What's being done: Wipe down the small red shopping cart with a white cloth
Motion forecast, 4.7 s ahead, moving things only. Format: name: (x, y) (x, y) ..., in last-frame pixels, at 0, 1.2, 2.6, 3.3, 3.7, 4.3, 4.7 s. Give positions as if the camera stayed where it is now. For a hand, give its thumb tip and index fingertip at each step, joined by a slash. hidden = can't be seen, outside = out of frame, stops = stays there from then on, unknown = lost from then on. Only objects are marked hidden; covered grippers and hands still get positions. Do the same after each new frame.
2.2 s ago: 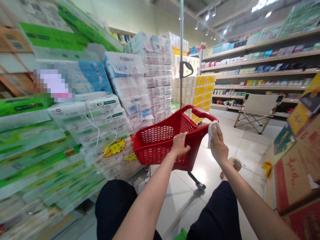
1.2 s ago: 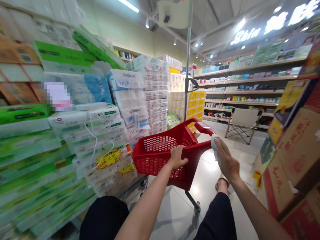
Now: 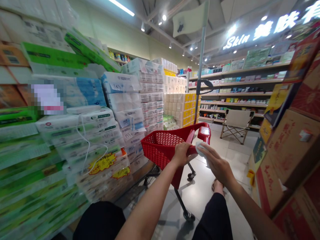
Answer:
small red shopping cart: (174, 149) (173, 148) (173, 147) (174, 149) (175, 150) (179, 152) (184, 147)
white cloth: (199, 147) (194, 150) (194, 152) (192, 149) (205, 142) (205, 142) (206, 138)
left hand: (197, 155)/(193, 147) (183, 156)/(181, 147) (192, 155)/(187, 151) (186, 152)/(178, 154) (184, 152)/(177, 155) (186, 154)/(178, 156) (182, 144)/(182, 144)
right hand: (209, 157)/(200, 147) (201, 154)/(192, 145) (202, 157)/(193, 147) (199, 154)/(190, 144) (209, 145)/(203, 136) (211, 150)/(204, 139) (210, 145)/(204, 134)

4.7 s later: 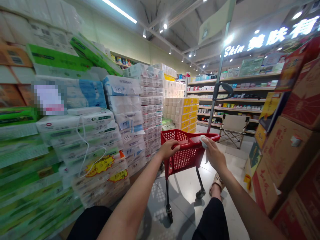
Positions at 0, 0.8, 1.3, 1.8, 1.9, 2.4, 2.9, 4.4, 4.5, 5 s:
small red shopping cart: (183, 150) (184, 148) (180, 148) (179, 149) (178, 149) (174, 150) stops
white cloth: (204, 142) (185, 140) (184, 140) (192, 140) (186, 140) (185, 140) (174, 141) (188, 148) (182, 147) (175, 143)
left hand: (181, 147)/(181, 147) (178, 145)/(180, 141) (173, 149)/(176, 136) (175, 151)/(177, 137) (174, 151)/(176, 137) (166, 149)/(167, 137) (164, 149)/(164, 140) stops
right hand: (208, 149)/(203, 138) (191, 148)/(183, 137) (190, 148)/(184, 137) (195, 145)/(190, 135) (190, 147)/(185, 136) (190, 147)/(184, 137) (182, 152)/(174, 140) (190, 151)/(193, 137) (183, 152)/(183, 137) (182, 152)/(175, 140)

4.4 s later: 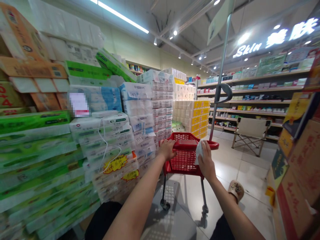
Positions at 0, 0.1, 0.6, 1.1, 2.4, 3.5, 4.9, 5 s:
white cloth: (199, 151) (193, 150) (186, 146) (180, 145) (194, 145) (193, 146) (203, 153) (199, 152)
right hand: (201, 155)/(205, 140) (195, 155)/(195, 140) (193, 155)/(186, 143) (184, 154)/(179, 142) (197, 151)/(192, 140) (197, 150)/(191, 140) (206, 159)/(201, 145) (203, 160)/(198, 145)

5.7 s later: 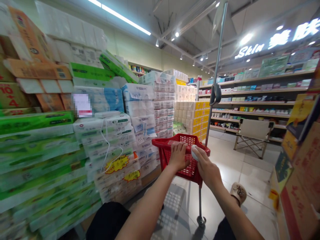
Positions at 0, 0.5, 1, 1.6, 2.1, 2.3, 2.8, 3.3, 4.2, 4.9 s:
small red shopping cart: (182, 157) (180, 157) (179, 158) (183, 159) (185, 158) (186, 158) (188, 156) (190, 157) (193, 159) (193, 158)
white cloth: (194, 153) (205, 160) (196, 161) (192, 163) (194, 164) (189, 159) (186, 158) (194, 158) (190, 152) (187, 155)
left hand: (189, 161)/(189, 146) (184, 159)/(185, 146) (184, 160)/(185, 149) (180, 160)/(181, 150) (178, 161)/(180, 149) (184, 160)/(186, 148) (185, 157)/(184, 151) (184, 160)/(183, 155) (181, 160)/(181, 155) (186, 160)/(185, 149)
right hand: (201, 161)/(194, 148) (211, 157)/(204, 147) (202, 163)/(194, 150) (199, 167)/(191, 153) (200, 166)/(195, 151) (196, 166)/(189, 152) (193, 165)/(188, 150) (200, 162)/(196, 151) (192, 150)/(191, 146) (190, 160)/(187, 150)

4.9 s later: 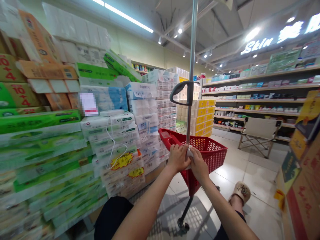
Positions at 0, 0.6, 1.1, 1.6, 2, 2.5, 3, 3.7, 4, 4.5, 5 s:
small red shopping cart: (196, 156) (194, 157) (193, 157) (192, 159) (191, 161) stops
white cloth: (190, 153) (178, 161) (174, 162) (178, 162) (179, 165) (183, 168) (177, 166) (182, 169) (173, 165) (178, 168) (181, 170)
left hand: (189, 158)/(189, 147) (178, 152)/(176, 148) (172, 154)/(175, 144) (171, 158)/(173, 150) (164, 158)/(166, 151) (165, 160)/(166, 151) (167, 160)/(165, 150) (166, 160)/(164, 151) (166, 159)/(165, 149) (168, 163)/(171, 152) (167, 164)/(170, 153)
right hand: (193, 157)/(190, 148) (184, 160)/(180, 150) (181, 160)/(176, 151) (182, 160)/(177, 151) (182, 164)/(177, 154) (188, 165)/(183, 156) (182, 164)/(177, 155) (186, 165)/(182, 156) (178, 164)/(173, 153) (182, 167)/(179, 155) (186, 175)/(181, 159)

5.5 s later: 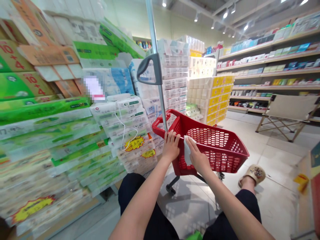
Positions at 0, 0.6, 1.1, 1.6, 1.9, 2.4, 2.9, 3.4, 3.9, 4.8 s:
small red shopping cart: (202, 145) (200, 145) (200, 145) (198, 144) (196, 146) (195, 145) (195, 146) (194, 144) (191, 142) (196, 143)
white cloth: (187, 150) (185, 150) (190, 153) (201, 157) (196, 157) (188, 152) (208, 162) (199, 157) (189, 146) (189, 141)
left hand: (178, 147)/(180, 136) (177, 146)/(179, 136) (176, 145)/(178, 136) (177, 146)/(179, 137) (187, 152)/(190, 144) (186, 151)/(189, 142) (185, 154)/(188, 145) (182, 150)/(185, 141) (178, 146)/(178, 135) (188, 150)/(188, 137)
right hand: (194, 155)/(188, 139) (192, 155)/(186, 139) (195, 157)/(191, 141) (207, 161)/(202, 144) (203, 160)/(196, 145) (192, 157)/(189, 142) (213, 164)/(210, 150) (202, 159)/(199, 147) (188, 153)/(181, 140) (192, 154)/(186, 141)

